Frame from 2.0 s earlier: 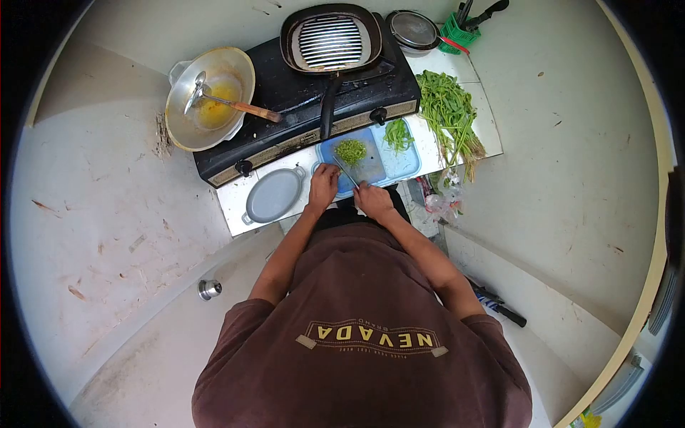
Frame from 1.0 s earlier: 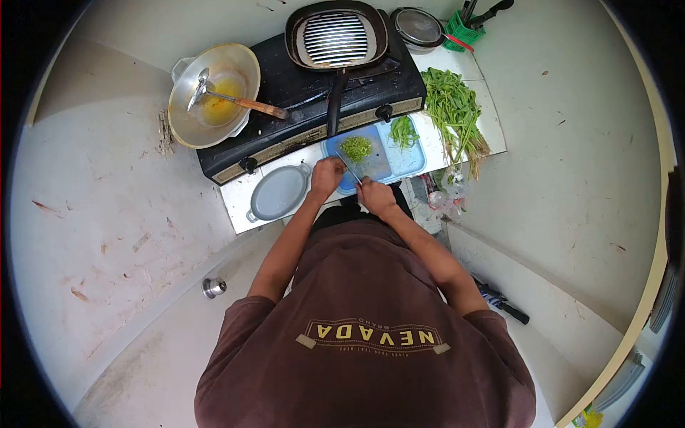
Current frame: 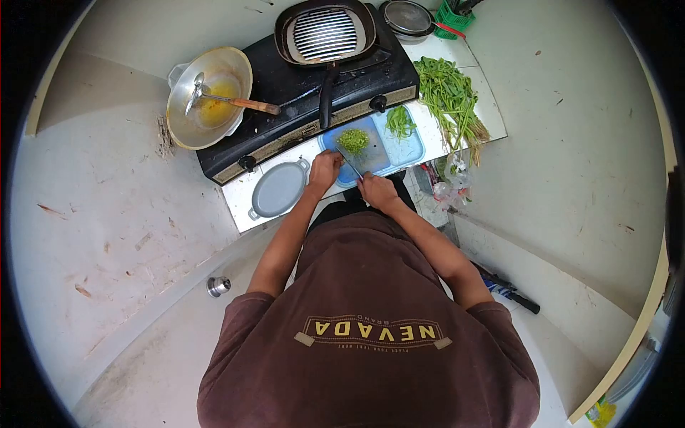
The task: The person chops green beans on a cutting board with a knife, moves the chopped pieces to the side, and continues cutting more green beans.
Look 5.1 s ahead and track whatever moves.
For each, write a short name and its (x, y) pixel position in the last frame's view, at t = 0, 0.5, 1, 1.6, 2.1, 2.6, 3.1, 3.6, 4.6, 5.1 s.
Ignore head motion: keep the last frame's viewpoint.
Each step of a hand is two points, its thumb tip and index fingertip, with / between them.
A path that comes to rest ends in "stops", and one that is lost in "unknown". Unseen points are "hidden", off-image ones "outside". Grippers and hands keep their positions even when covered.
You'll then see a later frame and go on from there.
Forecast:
right hand: (358, 180)/(369, 181) (355, 177)/(366, 179) (356, 178)/(367, 180) (351, 175)/(363, 177) (350, 172)/(361, 175) (353, 176)/(363, 178) (351, 173)/(362, 175) (350, 174)/(361, 175) (360, 173)/(371, 174) (368, 171)/(379, 167)

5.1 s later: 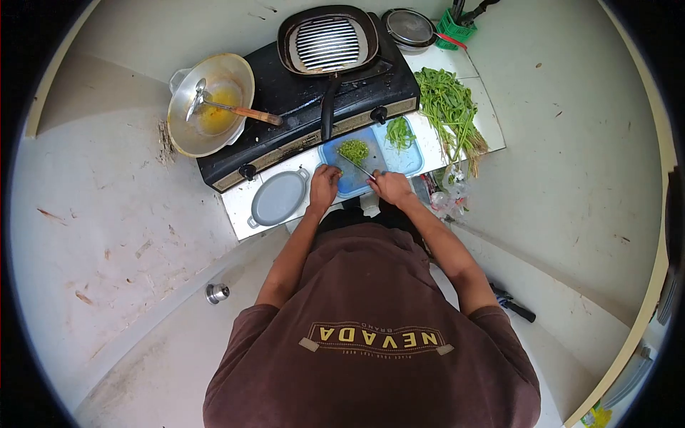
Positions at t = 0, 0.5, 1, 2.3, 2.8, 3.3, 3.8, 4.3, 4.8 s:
small kitchen knife: (361, 169) (368, 170) (359, 168) (352, 174) stops
right hand: (368, 182)/(378, 178) (380, 180)/(388, 173) (367, 179)/(377, 176) (357, 186)/(369, 190) (356, 190)/(367, 191) (354, 187)/(366, 189) stops

